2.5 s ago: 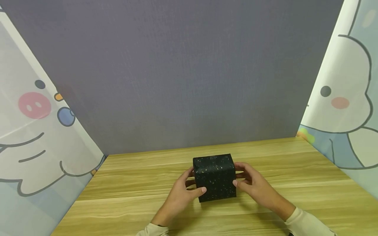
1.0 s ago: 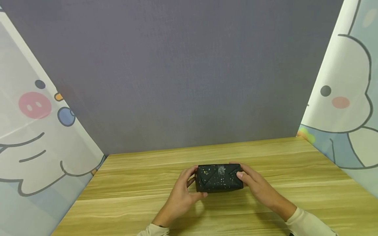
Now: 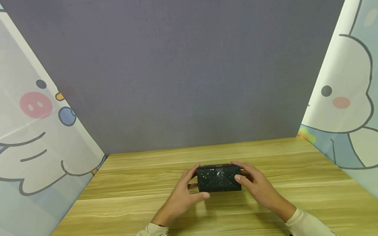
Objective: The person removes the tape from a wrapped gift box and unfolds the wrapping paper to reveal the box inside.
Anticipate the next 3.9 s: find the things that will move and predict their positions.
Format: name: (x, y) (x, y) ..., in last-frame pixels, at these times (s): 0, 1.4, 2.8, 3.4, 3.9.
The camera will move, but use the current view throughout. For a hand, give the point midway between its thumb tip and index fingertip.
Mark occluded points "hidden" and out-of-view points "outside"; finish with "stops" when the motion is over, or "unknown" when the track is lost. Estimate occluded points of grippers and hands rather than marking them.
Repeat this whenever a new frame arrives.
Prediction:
left hand: (204, 180) (207, 187) (207, 191) (207, 192) (207, 194)
right hand: (234, 172) (235, 182) (236, 185) (234, 180) (234, 182)

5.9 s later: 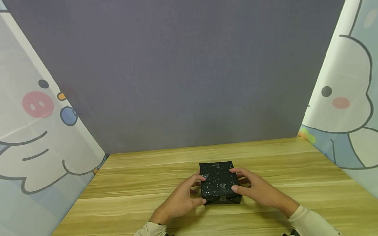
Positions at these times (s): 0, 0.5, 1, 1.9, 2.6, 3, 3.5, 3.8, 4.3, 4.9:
left hand: (207, 195) (207, 187) (208, 185) (208, 182) (207, 181) (206, 181) (204, 181) (204, 180) stops

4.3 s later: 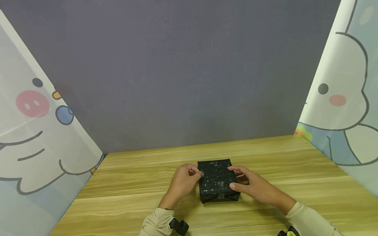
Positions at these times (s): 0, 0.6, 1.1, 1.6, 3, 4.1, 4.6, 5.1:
left hand: (200, 177) (199, 177) (198, 177) (197, 177) (192, 178) (194, 177) (201, 172) (207, 176)

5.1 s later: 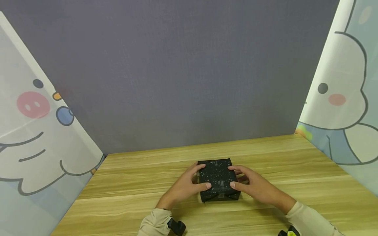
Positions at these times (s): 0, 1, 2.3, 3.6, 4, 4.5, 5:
right hand: (231, 178) (225, 183) (222, 187) stops

